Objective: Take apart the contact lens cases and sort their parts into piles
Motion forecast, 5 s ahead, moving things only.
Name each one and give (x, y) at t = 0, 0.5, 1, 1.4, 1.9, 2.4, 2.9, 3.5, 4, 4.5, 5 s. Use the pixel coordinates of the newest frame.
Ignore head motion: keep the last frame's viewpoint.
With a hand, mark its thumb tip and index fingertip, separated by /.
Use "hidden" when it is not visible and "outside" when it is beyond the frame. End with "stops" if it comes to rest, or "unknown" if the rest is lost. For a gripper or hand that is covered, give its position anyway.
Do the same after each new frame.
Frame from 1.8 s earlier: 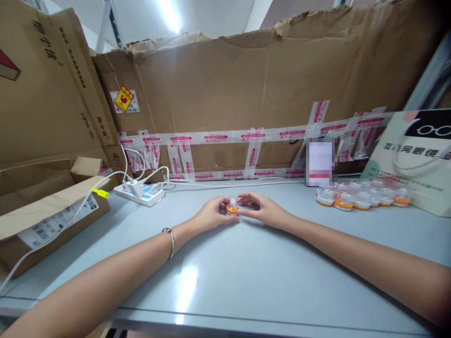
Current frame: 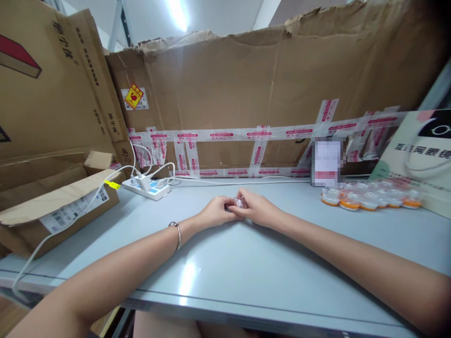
clear plastic lens case cup: (240, 202) (288, 170) (292, 181) stops
white lattice lens basket: hidden (240, 201) (239, 200) (239, 201) (241, 202) (241, 203) (243, 203) (241, 199) (246, 192) stops
left hand: (243, 218)/(241, 214) (244, 216)/(244, 211) (243, 214)/(244, 210) (242, 214)/(241, 202) (244, 218)/(239, 200) (245, 219)/(241, 201) (247, 217)/(241, 202) (248, 218)/(241, 202) (241, 204)/(240, 190) (250, 198)/(255, 195) (246, 199)/(251, 191)
right hand: (233, 209)/(237, 204) (277, 174)/(282, 171) (284, 183)/(290, 174) (283, 173)/(286, 171) (239, 212)/(239, 208) (239, 209)/(239, 210) (242, 206)/(244, 212) (242, 203)/(243, 207) (246, 196)/(246, 198) (251, 195)/(249, 207) (253, 192)/(244, 193)

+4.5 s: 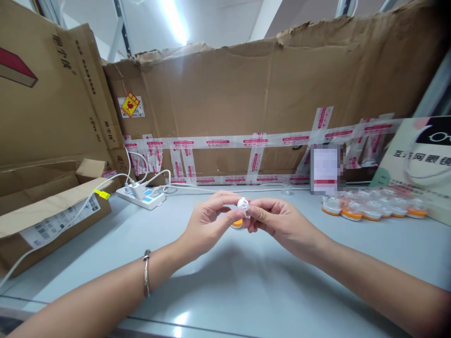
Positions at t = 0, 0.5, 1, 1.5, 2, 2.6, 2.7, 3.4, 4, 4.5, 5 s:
white lattice lens basket: (243, 204) (240, 203) (244, 212) (244, 214) (242, 213) (267, 200) (266, 201) hidden hidden hidden hidden
white lattice lens basket: hidden hidden hidden hidden hidden (224, 202) (224, 201) (235, 206) (239, 205) (241, 209) (244, 213)
white lens holder stem: hidden hidden hidden hidden hidden (222, 205) (222, 205) (233, 209) hidden hidden hidden
left hand: (243, 211)/(249, 208) (240, 212)/(245, 203) (236, 217)/(244, 215) (238, 220)/(243, 218) (237, 218)/(241, 214) (228, 201)/(228, 204) (228, 201)/(228, 205) (235, 206)/(236, 210) (238, 211)/(243, 202) (238, 213)/(243, 208) (240, 218)/(243, 215)
right hand: (245, 208)/(243, 220) (247, 205)/(238, 205) (245, 211)/(236, 211) (242, 212)/(233, 213) (239, 209)/(238, 215) (265, 198)/(267, 200) (267, 200)/(271, 202) (237, 209)/(235, 207) (240, 205)/(240, 207) (241, 204)/(239, 207) (242, 213)/(238, 212)

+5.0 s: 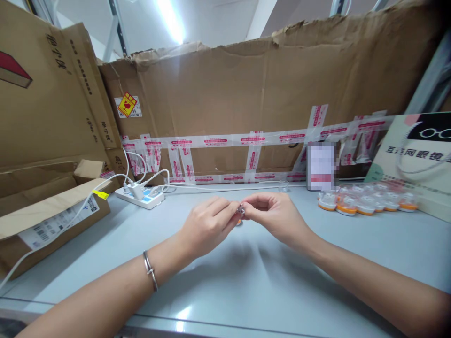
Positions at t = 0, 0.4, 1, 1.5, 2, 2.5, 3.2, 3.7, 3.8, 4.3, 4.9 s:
white lattice lens basket: (242, 209) (242, 211) (239, 216) (240, 211) (268, 201) (264, 207) stops
white lens holder stem: hidden hidden hidden (238, 211) (228, 202) (228, 204) (248, 198) (292, 201) stops
left hand: (238, 215)/(241, 212) (238, 216)/(239, 215) (238, 218)/(237, 218) (238, 216)/(239, 210) (227, 205)/(228, 201) (229, 211)/(230, 207) (238, 220)/(236, 206) (235, 217)/(235, 210) (235, 217)/(235, 211) (236, 218)/(237, 214) (234, 225)/(238, 219)
right hand: (239, 210)/(236, 209) (241, 210)/(241, 213) (239, 212)/(242, 217) (238, 210)/(240, 214) (270, 198)/(273, 200) (274, 185)/(278, 199) (248, 201)/(249, 203) (288, 200)/(295, 198) (281, 194)/(289, 194) (274, 186)/(276, 186) (280, 189)/(286, 182)

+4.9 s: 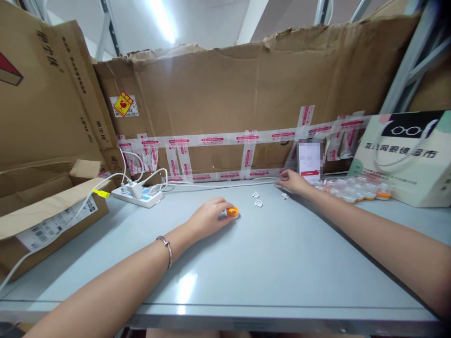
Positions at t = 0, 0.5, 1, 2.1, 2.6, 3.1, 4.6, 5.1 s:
orange lens case cap: (233, 212) (233, 211) (238, 206) (241, 210) (248, 188) (227, 188) (224, 191) (224, 191)
round white lens case base: hidden (235, 214) (236, 207) (234, 206) (237, 205) (237, 205) (239, 206) (240, 208)
left hand: (234, 218)/(237, 212) (237, 220)/(234, 202) (241, 212)/(238, 192) (238, 212)/(239, 193) (239, 208)/(237, 192) (228, 191)/(230, 191) (239, 209)/(240, 208) (235, 214)/(237, 215)
right hand: (275, 184)/(279, 178) (268, 170)/(269, 163) (235, 212)/(236, 203) (237, 211)/(238, 206) (244, 190)/(243, 185) (253, 171)/(254, 169) (242, 215)/(237, 210) (241, 216)/(237, 210)

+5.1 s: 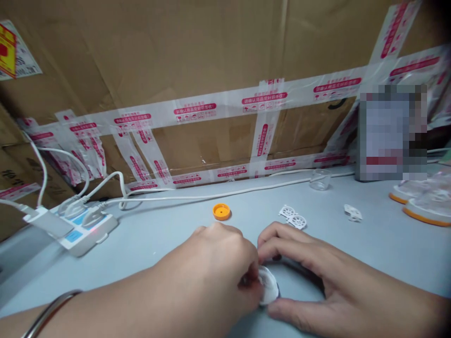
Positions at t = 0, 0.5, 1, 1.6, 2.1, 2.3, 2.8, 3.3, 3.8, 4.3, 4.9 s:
round white lens case base: (266, 285) (269, 290) (272, 295) (266, 296) (263, 292) (265, 292) (272, 301) (268, 300) (264, 299) (260, 297) (260, 300)
tiny white gear: hidden hidden hidden hidden (178, 258) (175, 259) (168, 262) stops
tiny white gear: hidden hidden hidden hidden hidden hidden hidden hidden hidden (148, 258) (157, 266)
left hand: (252, 288)/(254, 290) (259, 297)/(253, 292) (258, 300)/(255, 298) (177, 260)/(187, 269) (171, 265)/(183, 264) (241, 299)/(253, 291) (267, 293)/(281, 298) (267, 289)/(273, 302) (272, 296)/(256, 295) (133, 267)/(146, 263) (153, 269)/(173, 257)
right hand: (269, 303)/(255, 280) (268, 308)/(260, 282) (273, 318)/(261, 282) (275, 321)/(261, 285) (274, 314)/(256, 282) (274, 318)/(257, 282) (272, 323)/(262, 287) (268, 320)/(263, 292) (272, 316)/(255, 287) (268, 327)/(255, 285) (271, 328)/(256, 285)

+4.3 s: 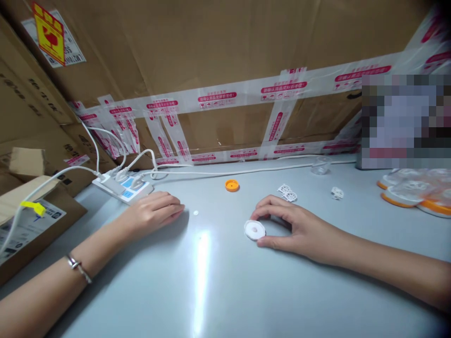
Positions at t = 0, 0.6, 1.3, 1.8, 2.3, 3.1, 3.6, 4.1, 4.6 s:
round white lens case base: (254, 230) (254, 231) (257, 232) (259, 233) (261, 233) (261, 226) (260, 227) (263, 243) (276, 278)
left hand: (178, 212)/(184, 212) (189, 215)/(200, 210) (248, 228)/(249, 229) (254, 232)/(248, 233) (253, 233)/(249, 235) (255, 230)/(246, 231) (255, 231)/(249, 229) (258, 251)/(246, 246) (262, 283)/(252, 278)
right hand: (257, 243)/(252, 227) (259, 243)/(253, 227) (259, 244)/(255, 227) (260, 246)/(258, 230) (260, 244)/(258, 230) (257, 235)/(257, 225) (255, 238)/(257, 227) (258, 260)/(257, 239) (270, 295)/(266, 271)

